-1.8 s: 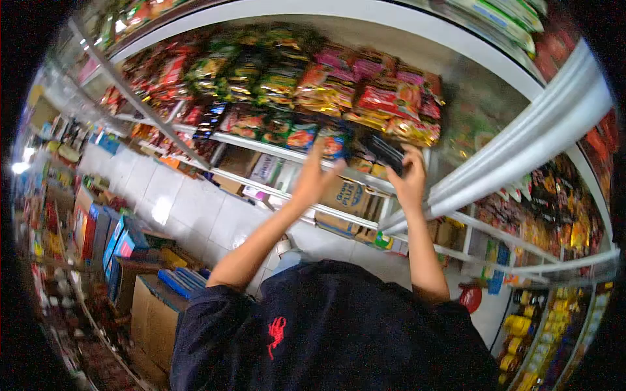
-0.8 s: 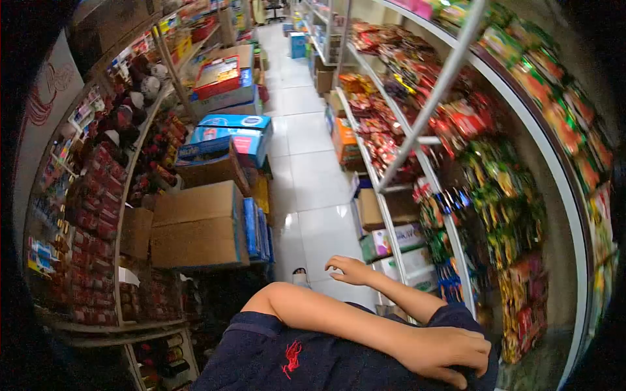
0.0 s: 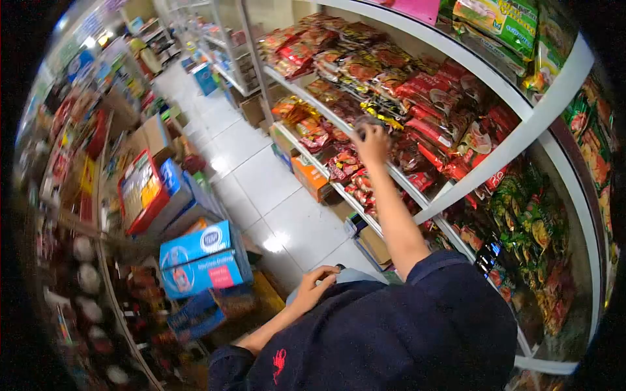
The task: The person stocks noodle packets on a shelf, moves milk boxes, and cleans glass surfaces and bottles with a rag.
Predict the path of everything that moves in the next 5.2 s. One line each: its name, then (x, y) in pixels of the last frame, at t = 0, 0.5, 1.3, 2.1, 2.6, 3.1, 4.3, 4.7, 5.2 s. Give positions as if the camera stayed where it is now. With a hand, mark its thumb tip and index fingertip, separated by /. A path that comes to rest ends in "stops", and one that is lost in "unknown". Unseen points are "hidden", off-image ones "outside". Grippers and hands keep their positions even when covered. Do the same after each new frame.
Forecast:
dark grey rag: (366, 128) (422, 166) (411, 166) (375, 136) (347, 108) (359, 116) (342, 107) (367, 132) (354, 116)
left hand: (334, 277)/(338, 272) (344, 141)/(348, 136) (348, 129)/(355, 116) (372, 136)/(381, 121) (350, 111)/(346, 103) (362, 120)/(361, 110) (342, 113)/(343, 102) (364, 137)/(368, 126) (355, 120)/(355, 111)
right hand: (353, 135)/(362, 129) (415, 168)/(424, 163) (403, 166)/(416, 164) (371, 134)/(379, 134) (480, 278)/(478, 278) (497, 250)/(498, 266) (386, 197)/(396, 188) (437, 240)/(435, 241) (486, 282)/(486, 287)

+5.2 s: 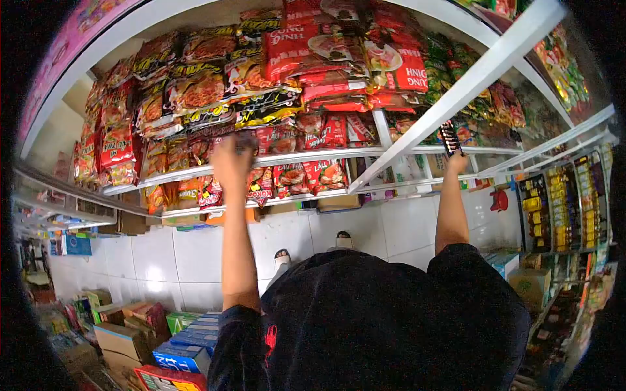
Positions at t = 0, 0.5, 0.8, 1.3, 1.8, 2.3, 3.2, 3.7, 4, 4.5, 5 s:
dark grey rag: (242, 146) (217, 147) (273, 143) (268, 148) (281, 141) (277, 147) (345, 134) (363, 123) (357, 126) (352, 124) (302, 142)
left hand: (247, 148)/(236, 140) (223, 151)/(212, 145) (271, 150)/(260, 137) (264, 156)/(253, 142) (281, 148)/(272, 133) (260, 143)/(260, 133) (243, 168)/(233, 146) stops
right hand: (456, 147)/(458, 149) (445, 125)/(455, 125) (457, 134)/(454, 134) (449, 124)/(452, 126) (436, 166)/(436, 164) (279, 164)/(277, 141) (339, 143)/(346, 131) (354, 125)/(366, 120) (352, 129)/(361, 120) (347, 129)/(354, 121) (300, 150)/(305, 135)

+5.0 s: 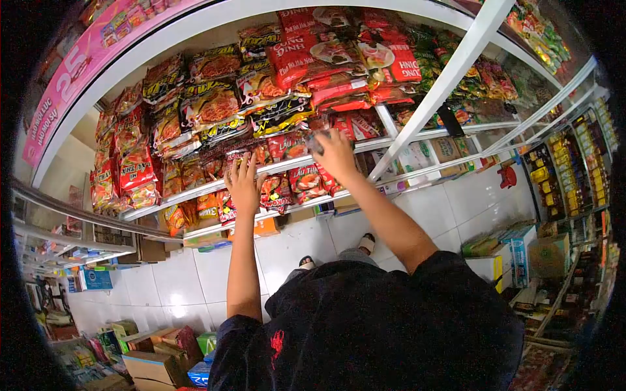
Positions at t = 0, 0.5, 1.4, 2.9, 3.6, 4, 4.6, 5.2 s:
dark grey rag: (318, 143) (328, 138) (337, 137) (205, 164) (207, 164) (210, 164) (217, 157) (268, 152)
left hand: (264, 173)/(253, 154) (265, 173)/(254, 154) (263, 173)/(254, 156) (210, 168)/(198, 162) (213, 168)/(202, 160) (220, 167)/(207, 159) (225, 162)/(213, 153) (268, 161)/(255, 148)
right hand: (317, 150)/(319, 135) (329, 147)/(331, 134) (335, 147)/(339, 134) (404, 110)/(414, 103) (425, 118)/(440, 108) (424, 115)/(440, 108) (425, 118)/(436, 112) (455, 113)/(456, 116)

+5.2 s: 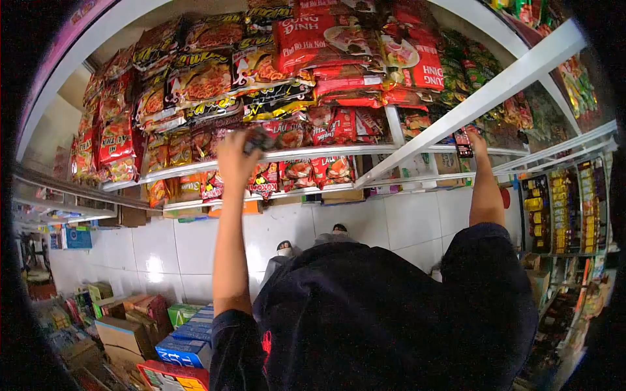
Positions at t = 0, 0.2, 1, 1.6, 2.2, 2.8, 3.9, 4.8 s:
dark grey rag: (256, 141) (185, 149) (193, 142) (221, 138) (291, 142) (289, 146) (238, 140) (244, 144)
left hand: (255, 151)/(243, 134) (193, 151)/(180, 142) (204, 146)/(191, 136) (227, 145)/(214, 137) (283, 138)/(275, 122) (296, 161)/(288, 134) (247, 152)/(233, 131) (252, 152)/(237, 132)
right hand: (467, 130)/(467, 133) (461, 133)/(465, 135) (463, 132)/(463, 134) (473, 133)/(469, 133) (290, 164)/(289, 141) (304, 160)/(310, 134) (415, 133)/(415, 131) (468, 137)/(467, 138)

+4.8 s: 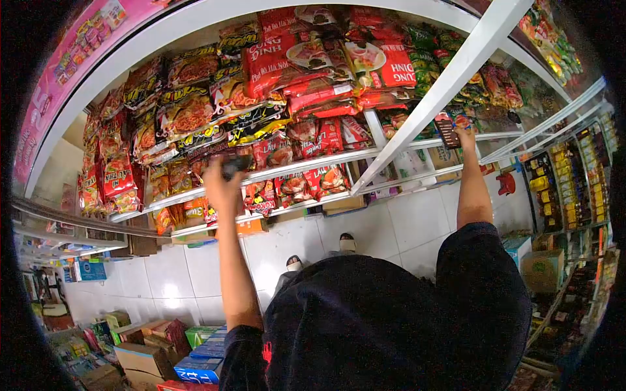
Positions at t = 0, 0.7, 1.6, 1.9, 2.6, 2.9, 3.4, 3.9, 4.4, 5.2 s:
dark grey rag: (232, 167) (236, 160) (302, 153) (289, 155) (337, 141) (335, 148) (352, 134) (344, 140) (344, 171) (230, 209)
left hand: (240, 174)/(224, 157) (246, 167)/(230, 152) (237, 189)/(224, 168) (237, 187)/(226, 168) (234, 187)/(224, 168) (234, 187)/(224, 169) (234, 188)/(224, 169) (234, 187)/(224, 168) (235, 187)/(225, 170) (242, 209)/(219, 201)
right hand: (455, 127)/(454, 129) (457, 147)/(454, 148) (304, 162)/(303, 142) (286, 163)/(289, 145) (332, 147)/(339, 134) (327, 155)/(333, 139) (345, 141)/(353, 129) (339, 146)/(347, 133) (354, 168)/(342, 161) (236, 207)/(232, 201)

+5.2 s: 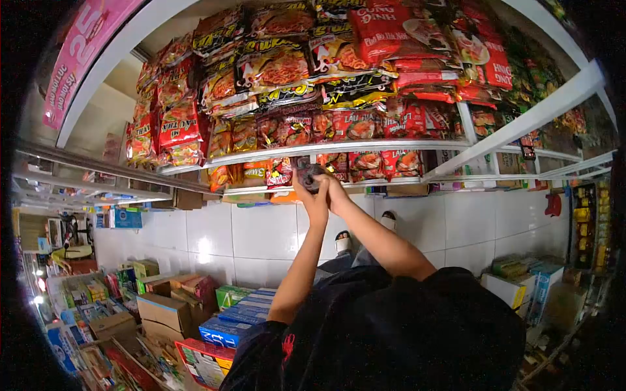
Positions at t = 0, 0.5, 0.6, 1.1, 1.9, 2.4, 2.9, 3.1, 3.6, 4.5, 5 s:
dark grey rag: (309, 176) (301, 143) (255, 149) (214, 168) (257, 240) (129, 262) (65, 173) (49, 158) hidden hidden (40, 133)
left hand: (324, 179)/(299, 166) (284, 143)/(297, 133) (239, 154)/(248, 143) (202, 172)/(206, 158) unknown
right hand: (316, 175)/(310, 168) (419, 146)/(421, 135) (415, 148)/(422, 135) (415, 146)/(428, 132) (245, 238)/(243, 227) (121, 259)/(117, 252) (59, 169)/(62, 158) (46, 158)/(46, 147) unknown

